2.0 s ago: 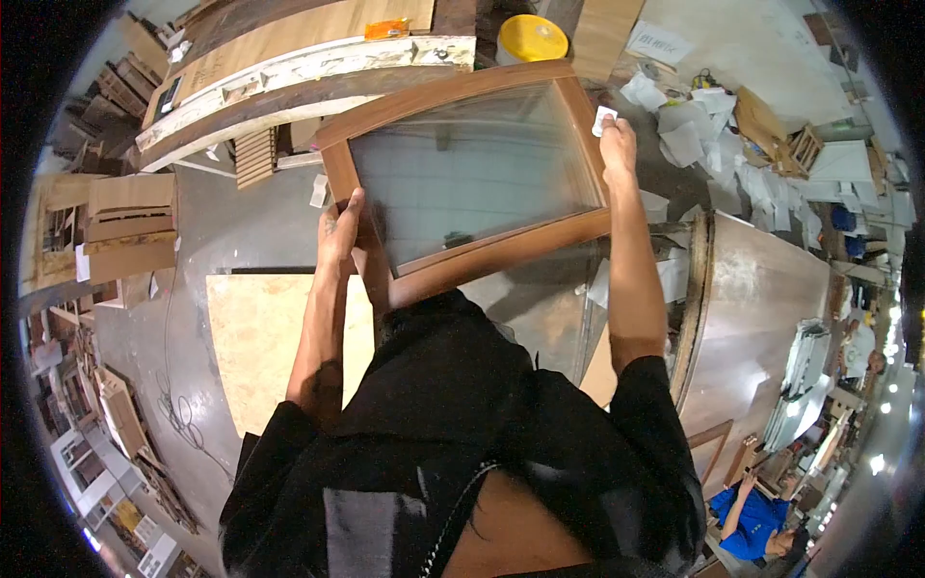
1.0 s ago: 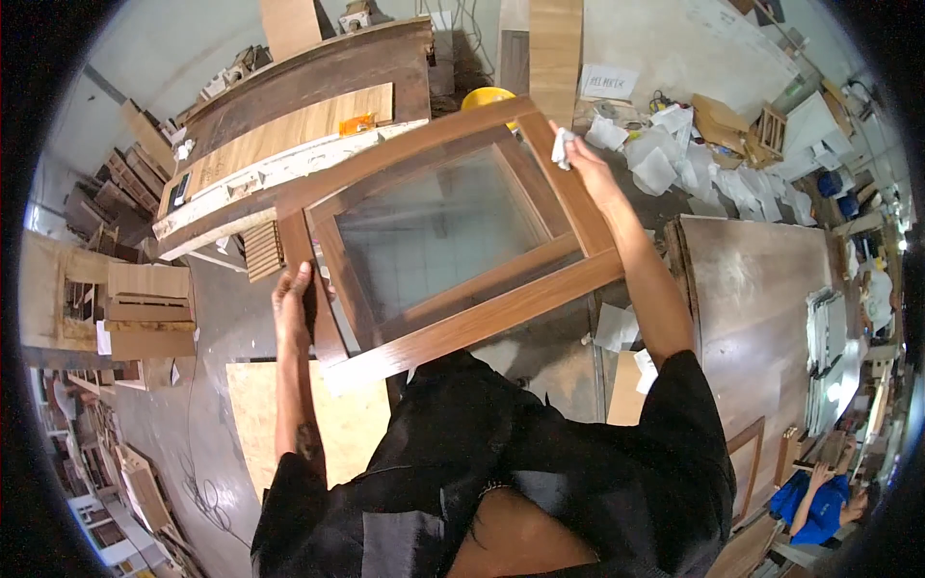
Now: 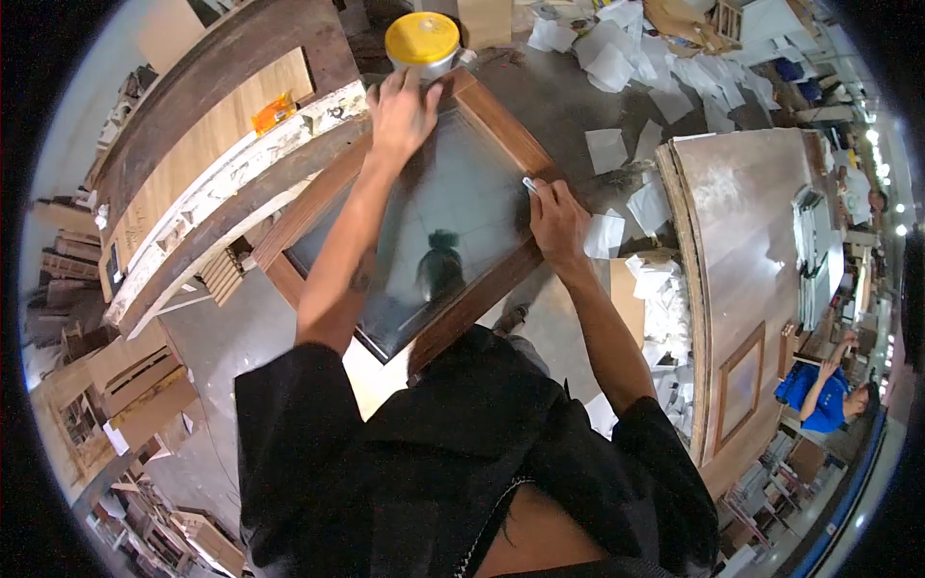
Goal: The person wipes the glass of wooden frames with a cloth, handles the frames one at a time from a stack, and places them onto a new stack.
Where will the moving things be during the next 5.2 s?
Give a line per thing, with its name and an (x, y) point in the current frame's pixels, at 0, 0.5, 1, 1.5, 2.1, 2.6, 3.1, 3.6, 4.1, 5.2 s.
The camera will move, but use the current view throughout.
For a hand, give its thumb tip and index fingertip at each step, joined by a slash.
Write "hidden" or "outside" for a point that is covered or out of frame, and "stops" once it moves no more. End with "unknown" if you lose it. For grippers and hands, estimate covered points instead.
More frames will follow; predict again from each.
wooden frame with glass pane: (419, 217) (435, 218) (435, 214) (431, 215) (420, 224) (415, 237) (555, 392) (519, 450) (517, 460) (415, 228)
small white cloth: (530, 186) (530, 190) (496, 143) (552, 207) (541, 151) (608, 157) (830, 241) (859, 294) (859, 257) (545, 85)
left hand: (435, 89)/(417, 68) (448, 80)/(431, 93) (448, 80)/(429, 90) (442, 81)/(426, 70) (322, 292)/(307, 297) (231, 405)/(247, 359) (180, 488)/(145, 396) (184, 564)/(135, 509) (191, 571)/(145, 522) (314, 302)/(315, 300)
right hand: (537, 196)/(540, 187) (535, 204)/(535, 195) (500, 157)/(505, 150) (557, 216)/(562, 205) (541, 148)/(544, 145) (617, 155)/(606, 151) (853, 242)/(846, 196) (871, 289)/(873, 276) (865, 249)/(867, 227) (547, 79)/(546, 87)

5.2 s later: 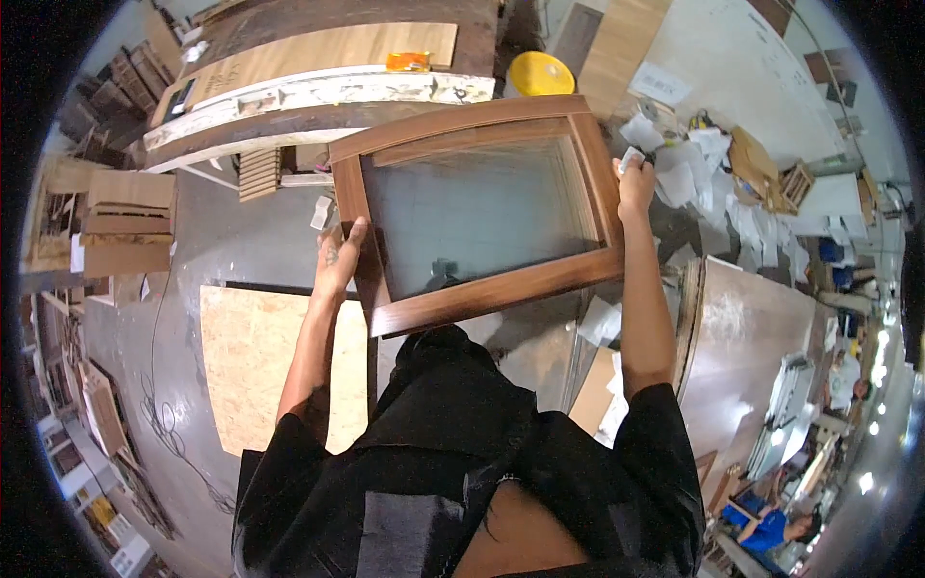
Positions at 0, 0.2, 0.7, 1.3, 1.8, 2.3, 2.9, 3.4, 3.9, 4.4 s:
wooden frame with glass pane: (480, 214) (475, 215) (481, 216) (479, 209) (479, 209) (479, 209) (475, 216) (409, 140) (438, 129) (295, 79)
small white cloth: (630, 160) (608, 193) (612, 197) (327, 392) (326, 236) hidden hidden hidden hidden hidden
left hand: (363, 223)/(358, 227) (373, 238)/(366, 227) (380, 233)/(383, 231) (298, 425)/(299, 436) (254, 337)/(261, 349) (210, 210)/(215, 210) (270, 152)/(278, 147) (316, 131)/(364, 141) (325, 18)/(348, 42) (224, 66)/(228, 76)
right hand: (635, 156)/(629, 163) (612, 186)/(615, 194) (615, 190)/(620, 195) (319, 387)/(320, 385) (326, 227)/(328, 225) (304, 187)/(316, 183) (361, 257)/(384, 245) (337, 155)/(365, 148) (515, 176)/(544, 220) (345, 73)/(371, 83)

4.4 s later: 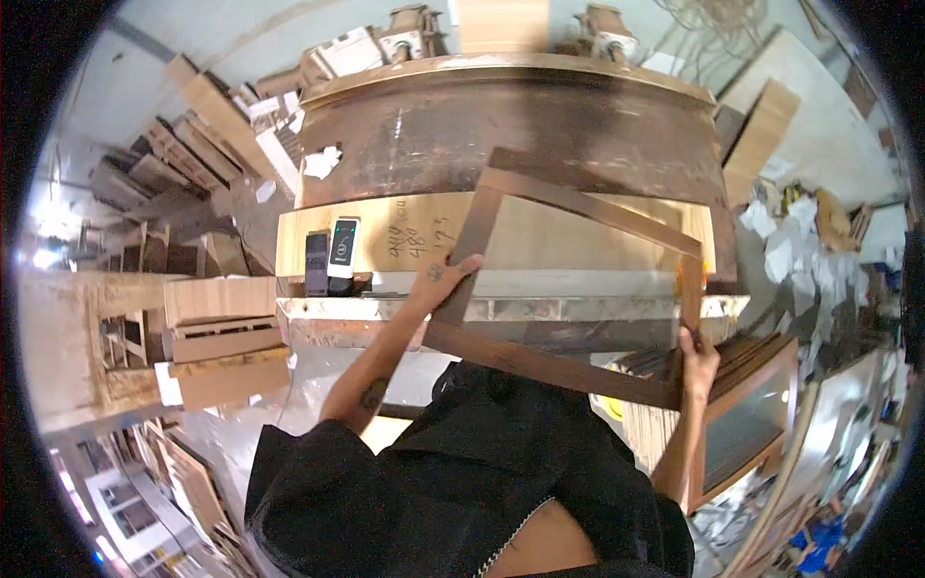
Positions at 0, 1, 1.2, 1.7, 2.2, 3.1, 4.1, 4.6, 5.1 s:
wooden frame with glass pane: (578, 282) (534, 146) (531, 144) (526, 139) (527, 143) (525, 146) (531, 149) (533, 144) (529, 140)
left hand: (477, 259)/(464, 259) (463, 139)/(438, 131) (458, 125)/(431, 122) (455, 126)/(423, 122) (454, 127)/(421, 123) (454, 125)/(420, 122) (456, 124)/(422, 119) (452, 124)/(419, 119) (449, 130)/(419, 125)
right hand: (685, 330)/(692, 327) (610, 137)/(628, 129) (612, 142)/(632, 133) (603, 135)/(625, 126) (602, 135)/(623, 125) (599, 137)/(625, 127) (602, 140)/(627, 124) (615, 194)/(636, 202) (613, 144)/(625, 139)

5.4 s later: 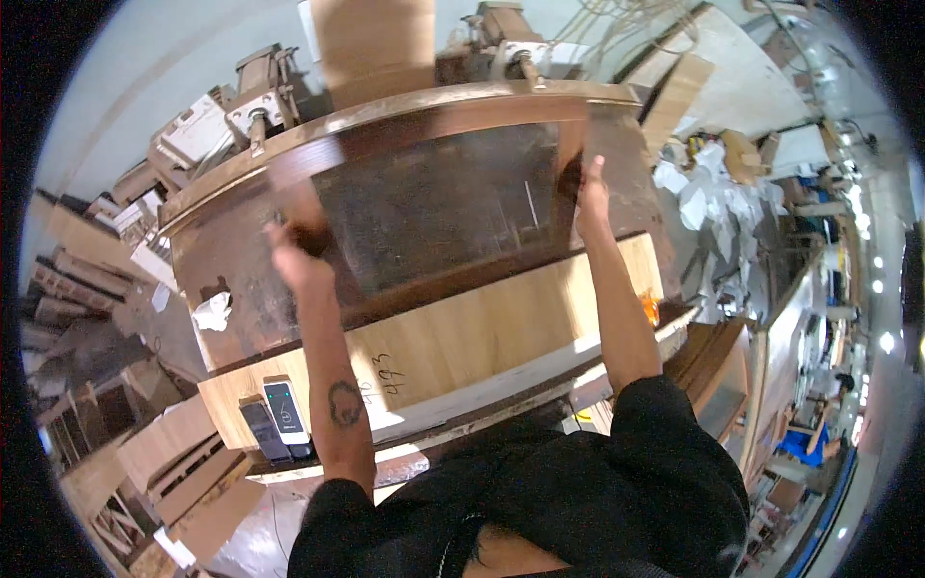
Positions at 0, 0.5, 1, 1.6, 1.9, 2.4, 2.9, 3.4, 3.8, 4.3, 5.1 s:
wooden frame with glass pane: (441, 202) (641, 484) (704, 540) outside (511, 574) (459, 540) (439, 533) (473, 547) (473, 547) hidden hidden
wooden frame with glass pane: hidden (712, 411) (712, 411) (712, 411) (712, 411) (712, 411) (712, 411) (712, 411) (712, 411) (707, 413) (672, 391)
left hand: (267, 229)/(288, 219) (270, 316)/(316, 240) (786, 540)/(809, 501) outside/(620, 569) (528, 538)/(527, 532) (463, 505)/(466, 497) (451, 483)/(455, 473) (490, 393)/(483, 387) (533, 441)/(522, 439) (657, 432)/(642, 401) (607, 441)/(601, 434)
right hand: (594, 163)/(584, 167) (727, 406)/(719, 359) (658, 532)/(655, 519) outside (457, 547)/(443, 533) (414, 524)/(402, 518) (398, 503)/(389, 501) (448, 488)/(439, 486) (600, 483)/(597, 482) (677, 458)/(688, 463) (714, 390)/(717, 389)

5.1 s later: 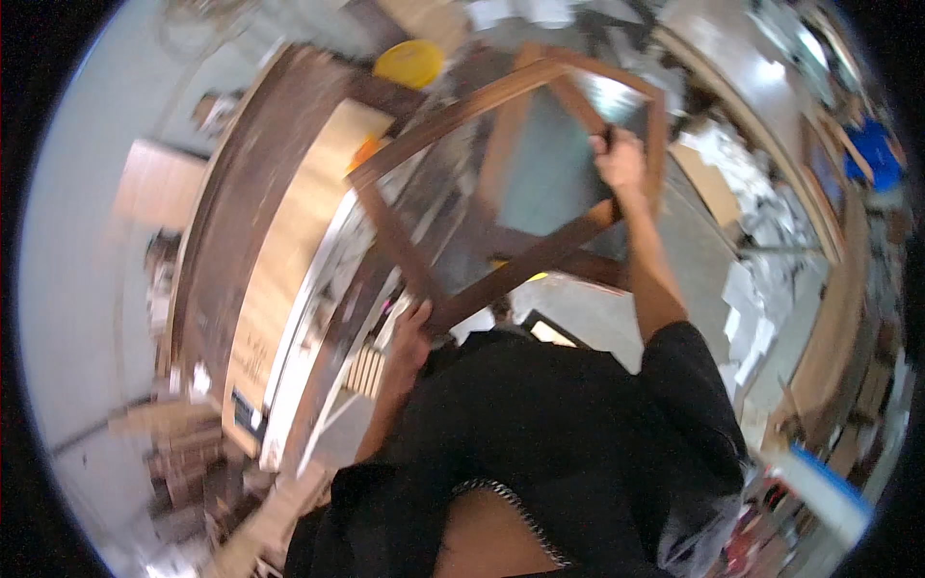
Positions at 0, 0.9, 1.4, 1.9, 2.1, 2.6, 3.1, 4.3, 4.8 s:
wooden frame with glass pane: (484, 188) (495, 191) (495, 192) (504, 102) (555, 181) (531, 189) (408, 177) (247, 228) (251, 223)
left hand: (426, 297)/(435, 291) (425, 294)/(432, 285) (411, 286)/(433, 272) (294, 190)/(325, 162) (309, 123)/(325, 98) (294, 215)/(317, 153) (177, 304)/(178, 244) (222, 287)/(229, 297) (230, 274)/(220, 287)
right hand: (602, 139)/(615, 135) (602, 139)/(619, 132) (598, 137)/(617, 129) (735, 109)/(716, 106) (811, 147)/(771, 122) (754, 198)/(732, 182) (687, 114)/(667, 119) (272, 154)/(289, 135) (279, 157)/(288, 130)

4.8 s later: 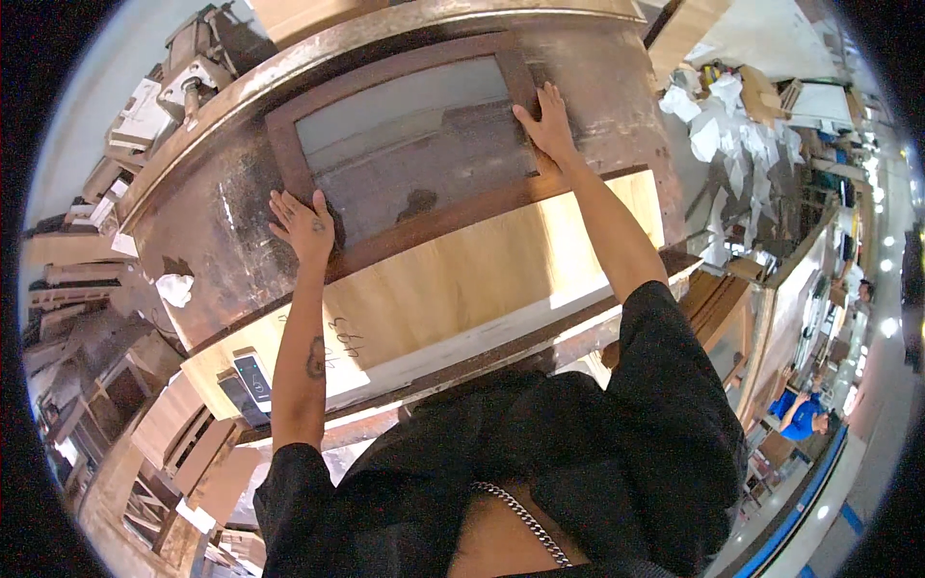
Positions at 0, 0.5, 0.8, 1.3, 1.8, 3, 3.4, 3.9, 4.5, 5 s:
wooden frame with glass pane: (416, 152) (413, 153) (409, 149) (410, 151) (411, 148) (410, 143) (422, 143) (421, 144) (412, 140) (618, 400)
left hand: (319, 189)/(279, 187) (306, 172)/(270, 177) stops
right hand: (516, 109)/(541, 86) (515, 102)/(542, 80) (515, 102)/(540, 80) (513, 102)/(538, 81) (517, 103)/(540, 82) (519, 103)/(543, 83) (520, 102)/(544, 82) (517, 103)/(542, 82) (535, 90)/(551, 76) (789, 317)/(801, 289)

